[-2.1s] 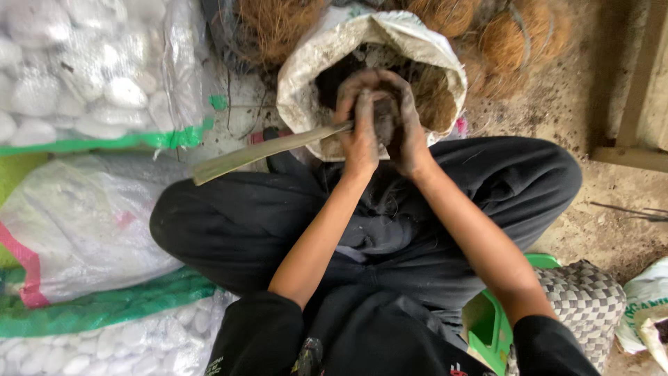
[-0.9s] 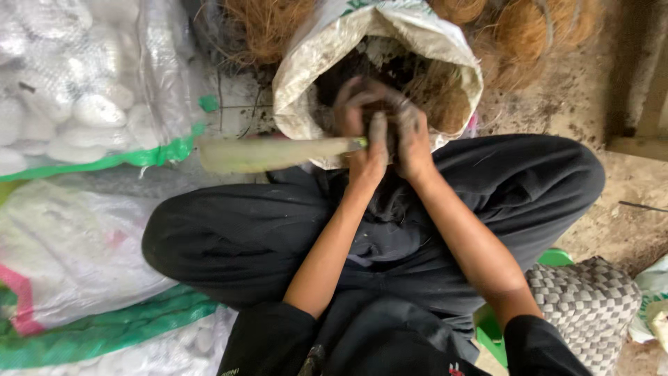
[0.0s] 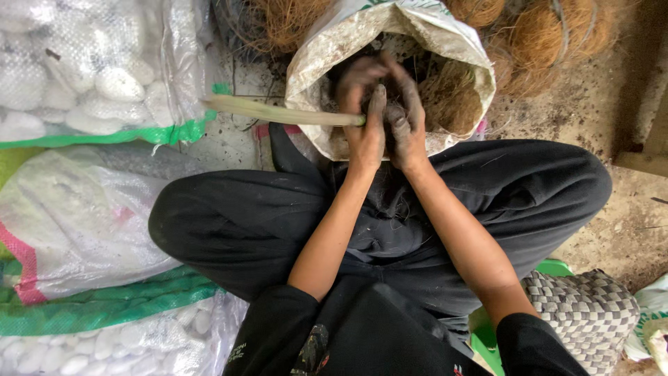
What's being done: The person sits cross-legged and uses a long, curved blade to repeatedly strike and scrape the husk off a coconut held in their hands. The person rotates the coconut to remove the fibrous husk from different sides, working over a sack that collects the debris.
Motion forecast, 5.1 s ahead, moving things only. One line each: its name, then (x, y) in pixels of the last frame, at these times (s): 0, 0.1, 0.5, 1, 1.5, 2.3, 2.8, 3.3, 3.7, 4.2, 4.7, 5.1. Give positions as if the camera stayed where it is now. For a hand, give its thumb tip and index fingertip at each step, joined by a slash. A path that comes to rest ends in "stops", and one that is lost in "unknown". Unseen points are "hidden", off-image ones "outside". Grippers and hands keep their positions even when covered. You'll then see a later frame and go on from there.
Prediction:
left hand: (376, 95)/(373, 77) (379, 95)/(365, 71) (356, 89)/(378, 80) (386, 96)/(378, 74) (368, 85)/(377, 71) (369, 91)/(355, 73) (374, 85)/(389, 97) (368, 92)/(357, 72) (371, 84)/(378, 80) (378, 93)/(358, 65) (351, 90)/(379, 77) (362, 98)/(368, 65)
right hand: (391, 119)/(391, 69) (387, 111)/(381, 85) (373, 114)/(371, 101) (437, 96)/(385, 70) (393, 94)/(384, 99) (392, 113)/(380, 107) (410, 110)/(412, 58) (390, 113)/(383, 112) (399, 102)/(394, 75) (406, 94)/(383, 89) (388, 127)/(373, 84) (441, 87)/(401, 64)

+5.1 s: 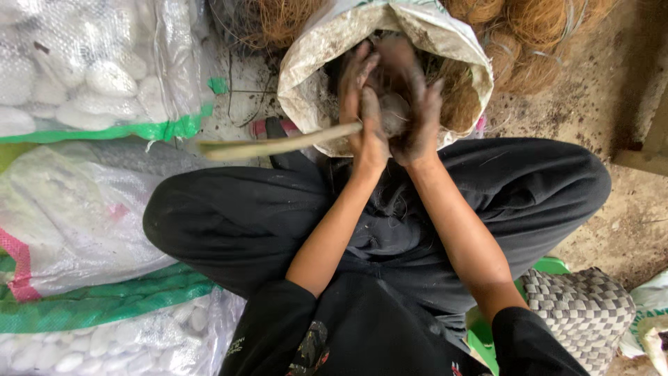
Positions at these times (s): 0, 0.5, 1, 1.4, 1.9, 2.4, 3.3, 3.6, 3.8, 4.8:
soil ball with a long green snake plant leaf: (390, 115) (377, 116) (374, 116) (390, 121) (384, 116) (394, 117) (390, 121) (342, 112) (345, 109) (343, 106)
left hand: (360, 95)/(366, 61) (356, 81)/(392, 67) (360, 90)/(375, 86) (374, 94)/(347, 60) (371, 87)/(391, 84) (374, 89)/(370, 55) (376, 94)/(357, 62) (330, 83)/(337, 70) (334, 79)/(341, 66) (327, 76)/(333, 63)
right hand: (440, 84)/(400, 60) (386, 109)/(369, 100) (394, 110)/(400, 54) (398, 95)/(383, 101) (402, 129)/(390, 66) (402, 99)/(390, 95) (392, 104)/(376, 98) (373, 77)/(400, 54) (360, 73)/(391, 42) (373, 81)/(388, 61)

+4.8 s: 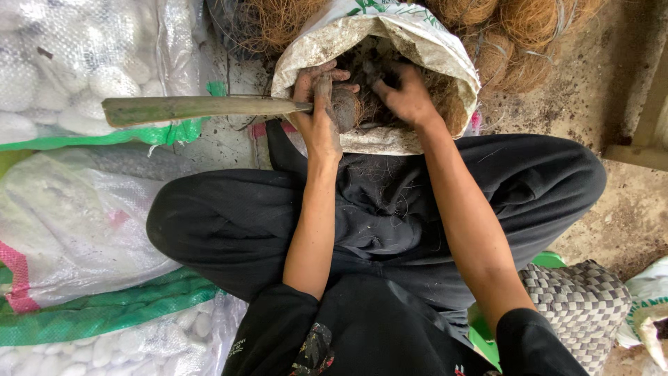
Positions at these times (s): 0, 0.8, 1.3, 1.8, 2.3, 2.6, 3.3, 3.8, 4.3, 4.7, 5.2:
soil ball with a long green snake plant leaf: (340, 108) (355, 115) (362, 118) (361, 118) (361, 119) (358, 118) (366, 123) (365, 118) (380, 112) (376, 112) (380, 116)
clump of dark fibrous soil: hidden (402, 87) (401, 89) (394, 93) (381, 73) (368, 80) (372, 89) hidden hidden hidden hidden
left hand: (325, 78)/(329, 65) (354, 77)/(352, 65) (391, 106)/(379, 87) (380, 101)/(370, 84) (385, 106)/(360, 72) (374, 100)/(346, 77) (338, 91)/(345, 64) (355, 87)/(357, 67) (372, 100)/(360, 68) (373, 98)/(358, 72) (376, 99)/(367, 78)
right hand: (369, 82)/(383, 63) (420, 70)/(432, 66) (424, 73)/(421, 63) (415, 78)/(411, 73) (422, 68)/(407, 71) (432, 68)/(421, 66) (408, 104)/(401, 84) (387, 153)/(373, 114) (388, 132)/(393, 68) (379, 130)/(398, 78) (388, 109)/(391, 78)

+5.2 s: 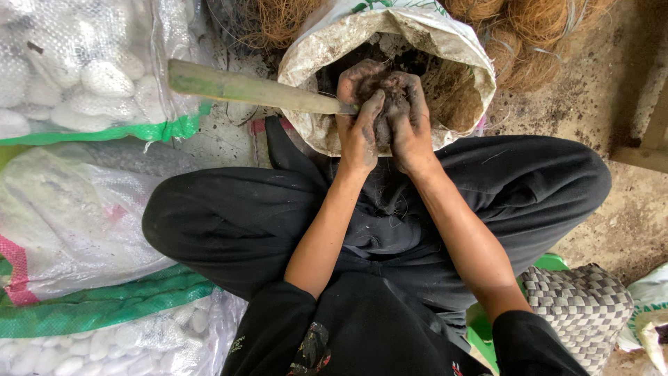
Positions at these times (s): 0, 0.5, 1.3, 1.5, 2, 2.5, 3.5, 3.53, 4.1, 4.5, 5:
soil ball with a long green snake plant leaf: (382, 113) (383, 119) (375, 110) (382, 116) (402, 115) (393, 114) (394, 123) (389, 123) (392, 126) (394, 122) (393, 117)
left hand: (378, 96)/(369, 74) (381, 102)/(372, 78) (359, 94)/(352, 79) (374, 90)/(375, 84) (408, 107)/(399, 85) (380, 90)/(382, 69) (379, 92)/(366, 57) (377, 91)/(371, 59) (378, 106)/(396, 87) (370, 106)/(369, 56) (368, 90)/(377, 62)
right hand: (390, 106)/(394, 74) (392, 106)/(390, 85) (374, 136)/(381, 77) (387, 116)/(387, 99) (442, 89)/(407, 68) (417, 105)/(394, 87) (399, 109)/(391, 104) (398, 113)/(388, 100) (401, 126)/(394, 74) (444, 106)/(397, 61) (392, 111)/(388, 102)

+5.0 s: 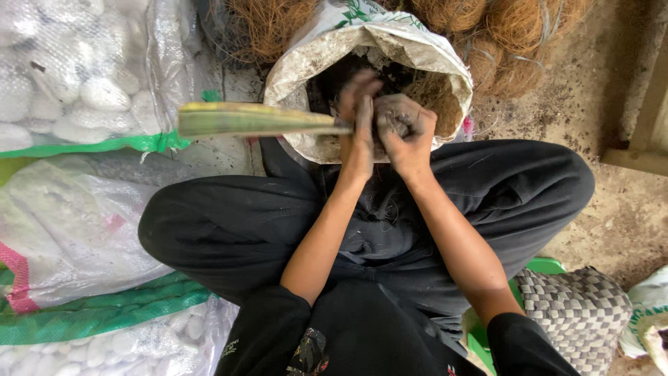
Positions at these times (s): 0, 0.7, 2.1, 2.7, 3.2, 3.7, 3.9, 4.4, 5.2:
soil ball with a long green snake plant leaf: (384, 125) (386, 135) (372, 129) (386, 142) (379, 137) (385, 145) (385, 141) (380, 137) (378, 138)
left hand: (359, 99)/(367, 73) (369, 107)/(346, 76) (352, 103)/(377, 88) (371, 124)/(356, 82) (369, 108)/(387, 83) (370, 122)/(358, 83) (362, 112)/(355, 77) (358, 116)/(357, 72) (361, 113)/(371, 80)
right hand: (383, 119)/(379, 111) (380, 108)/(368, 116) (378, 130)/(373, 104) (400, 116)/(372, 116) (386, 150)/(375, 107) (386, 115)/(369, 120) (396, 123)/(382, 124) (434, 116)/(400, 74) (406, 132)/(374, 94)

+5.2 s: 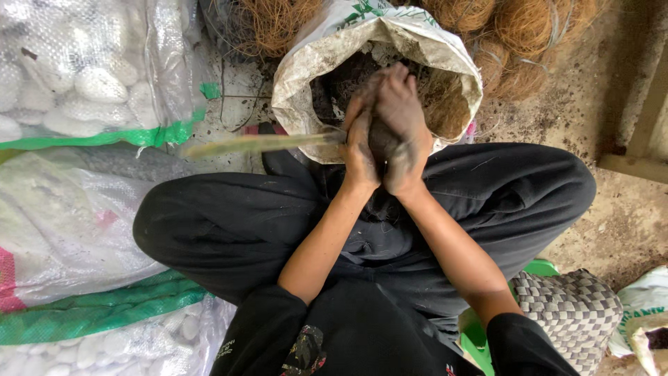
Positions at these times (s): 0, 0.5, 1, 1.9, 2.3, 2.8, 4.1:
soil ball with a long green snake plant leaf: (381, 138) (390, 145) (386, 136) (393, 138) (391, 148) (383, 139) (304, 122)
left hand: (364, 111)/(375, 79) (375, 120)/(365, 80) (374, 120)/(356, 77) (374, 119)/(369, 77) (377, 118)/(365, 79) (368, 115)/(371, 75) (271, 90)/(293, 78)
right hand: (411, 133)/(379, 93) (398, 120)/(381, 123) (433, 104)/(390, 78) (440, 108)/(382, 98) (412, 121)/(384, 126) (421, 113)/(396, 87) (337, 125)/(339, 102)

